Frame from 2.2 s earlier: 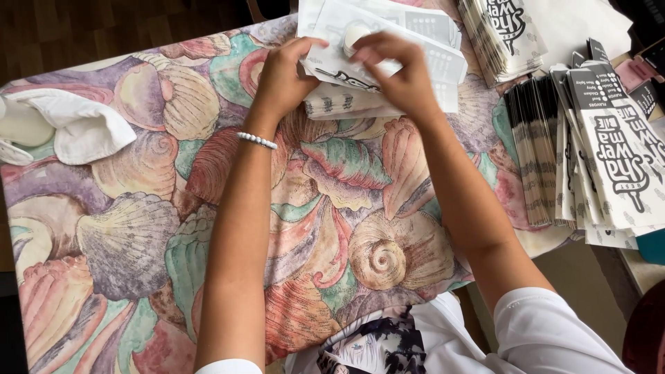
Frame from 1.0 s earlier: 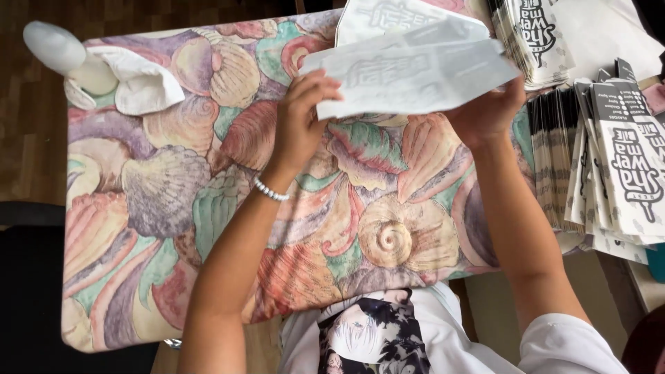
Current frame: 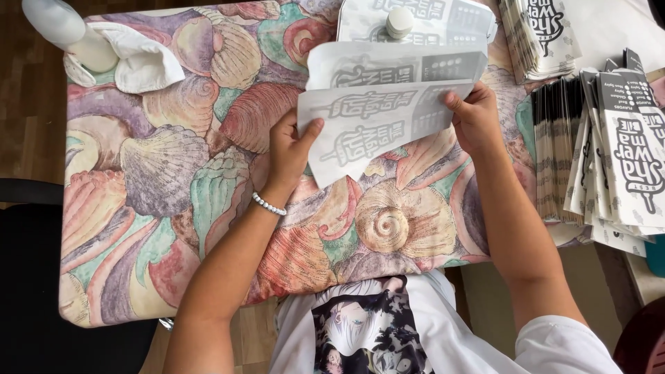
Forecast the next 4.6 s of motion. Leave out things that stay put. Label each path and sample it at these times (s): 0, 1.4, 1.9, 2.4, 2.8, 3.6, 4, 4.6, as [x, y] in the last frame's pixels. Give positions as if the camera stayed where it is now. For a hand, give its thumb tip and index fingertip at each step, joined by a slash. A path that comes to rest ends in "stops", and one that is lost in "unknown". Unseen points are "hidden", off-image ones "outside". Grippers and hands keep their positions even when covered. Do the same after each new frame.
bunch of printed white paper wrapper sheets: [387, 104] [350, 105] [355, 109] [358, 109] [360, 98] [365, 102] stops
left hand: [324, 119]/[319, 115] [314, 119]/[310, 107] [315, 120]/[306, 105] [307, 117]/[304, 109] [313, 118]/[309, 98] [319, 122]/[319, 112] stops
right hand: [438, 92]/[447, 86] [419, 111]/[430, 86] [418, 112]/[438, 66] [421, 107]/[430, 74] [418, 110]/[425, 91] [419, 109]/[440, 67] [417, 110]/[429, 75] [429, 87]/[458, 52]

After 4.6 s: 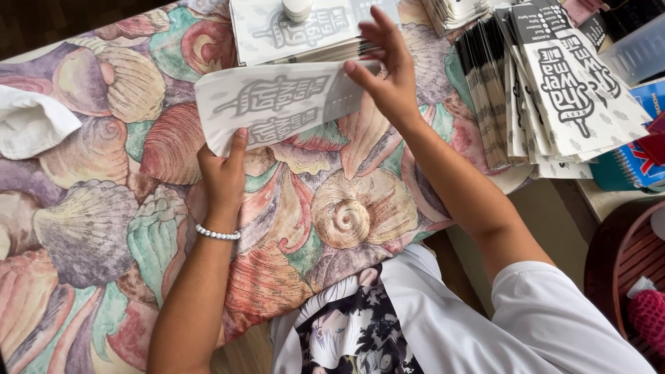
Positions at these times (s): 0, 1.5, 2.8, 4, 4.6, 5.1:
bunch of printed white paper wrapper sheets: [283, 102] [314, 176] [291, 135] [273, 102] [275, 99] [262, 106]
left hand: [244, 132]/[241, 118] [256, 145]/[257, 140] [245, 148]/[244, 121] [230, 129]/[218, 111] [232, 127]/[230, 114] [233, 131]/[237, 117]
right hand: [344, 66]/[364, 19] [295, 134]/[290, 129] [327, 78]/[327, 80] [333, 97]/[331, 66] [335, 76]/[353, 27] [277, 70]/[278, 70]

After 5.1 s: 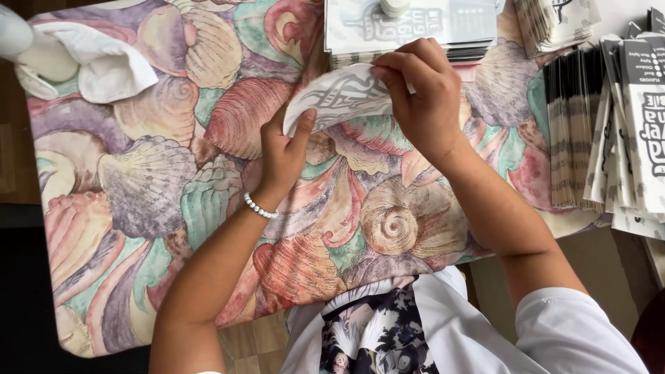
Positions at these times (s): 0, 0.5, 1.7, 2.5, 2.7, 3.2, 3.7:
bunch of printed white paper wrapper sheets: [348, 96] [365, 192] [366, 192] [356, 193] [355, 193] [361, 189] [367, 189]
left hand: [311, 115]/[316, 102] [303, 143]/[299, 131] [305, 147]/[304, 156] [286, 158]/[286, 158] [274, 160]/[282, 155] [305, 167]/[318, 146] [305, 172]/[318, 146]
right hand: [378, 62]/[378, 63] [347, 136]/[344, 134] [351, 144]/[342, 145] [348, 150]/[334, 151] [349, 151]/[333, 151] [347, 144]/[344, 150] [396, 126]/[390, 137]

